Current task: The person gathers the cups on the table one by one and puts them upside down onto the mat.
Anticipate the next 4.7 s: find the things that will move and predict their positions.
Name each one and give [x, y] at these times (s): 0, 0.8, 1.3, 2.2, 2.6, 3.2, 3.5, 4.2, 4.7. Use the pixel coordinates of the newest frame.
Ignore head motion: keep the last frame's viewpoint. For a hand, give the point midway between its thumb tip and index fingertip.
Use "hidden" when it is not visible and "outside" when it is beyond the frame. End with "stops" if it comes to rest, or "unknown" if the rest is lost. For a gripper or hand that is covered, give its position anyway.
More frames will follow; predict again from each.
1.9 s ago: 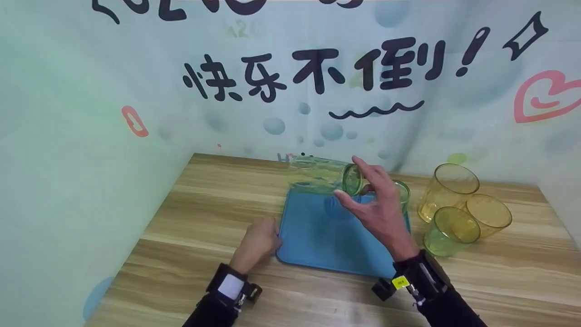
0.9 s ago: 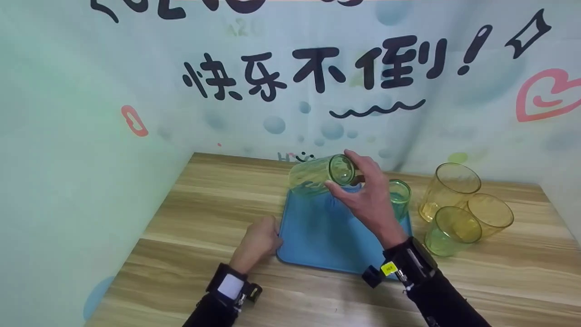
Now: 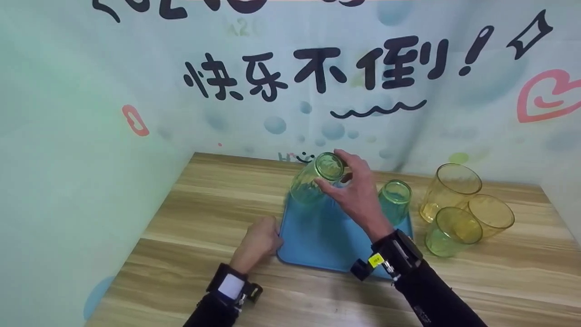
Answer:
right hand: [324, 158] [318, 160] [315, 160] [311, 160] [310, 162] [309, 163] [309, 163] [324, 155] [356, 162]

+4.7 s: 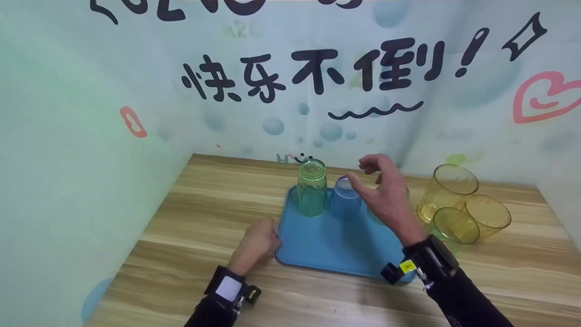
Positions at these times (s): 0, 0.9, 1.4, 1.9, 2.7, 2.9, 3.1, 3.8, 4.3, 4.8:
right hand: [353, 163] [416, 178] [444, 184] [465, 194] [485, 221] [482, 229] [476, 236] [459, 242] [450, 241] [442, 236]

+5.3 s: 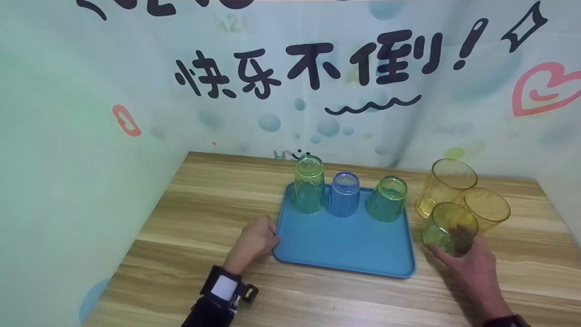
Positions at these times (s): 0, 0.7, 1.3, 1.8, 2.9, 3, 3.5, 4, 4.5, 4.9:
short green cup: [448, 228] [449, 229] [449, 228] [446, 226] [440, 217] [440, 215] [437, 211] [428, 209] stops
right hand: [441, 231] [439, 232] [441, 230] [438, 227] [432, 220] [431, 218] [429, 215] stops

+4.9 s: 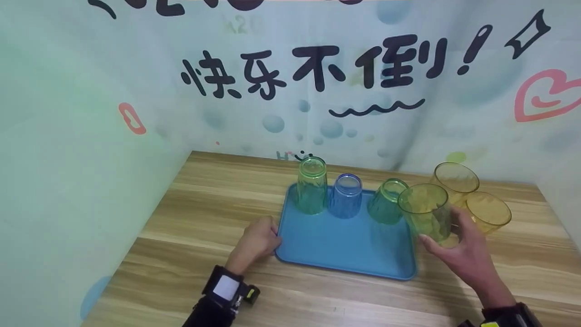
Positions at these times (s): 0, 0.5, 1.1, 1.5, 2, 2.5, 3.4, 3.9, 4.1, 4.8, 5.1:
short green cup: [426, 212] [422, 212] [420, 213] [416, 213] [410, 216] [405, 222] [400, 226] [399, 229] [398, 229] [396, 234] [394, 234]
right hand: [427, 217] [426, 217] [426, 218] [425, 217] [420, 216] [416, 215] [409, 212] [406, 213] [405, 213] [402, 217] [400, 218]

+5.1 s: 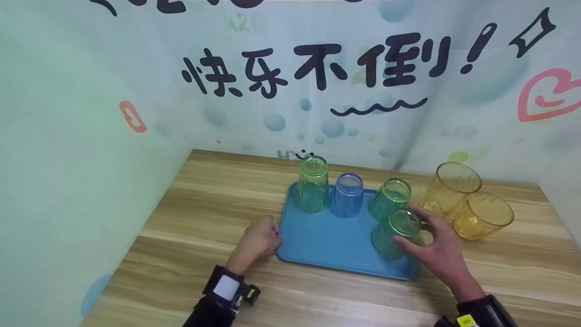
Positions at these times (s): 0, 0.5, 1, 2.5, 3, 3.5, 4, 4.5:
right hand: [401, 218] [398, 219] [398, 219] [424, 209] [432, 205] [443, 199] [455, 197] [467, 194]

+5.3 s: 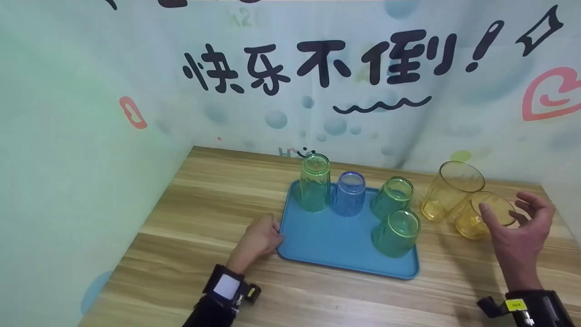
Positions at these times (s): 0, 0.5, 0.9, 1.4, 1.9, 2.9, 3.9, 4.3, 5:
short yellow cup: [485, 215] [485, 215] [485, 215] [485, 215] [486, 216] [485, 216] [492, 218] [495, 214] [497, 210]
right hand: [499, 192] [507, 198] [501, 205] [490, 209] [479, 212] [473, 215] [481, 215] [482, 212] [484, 207]

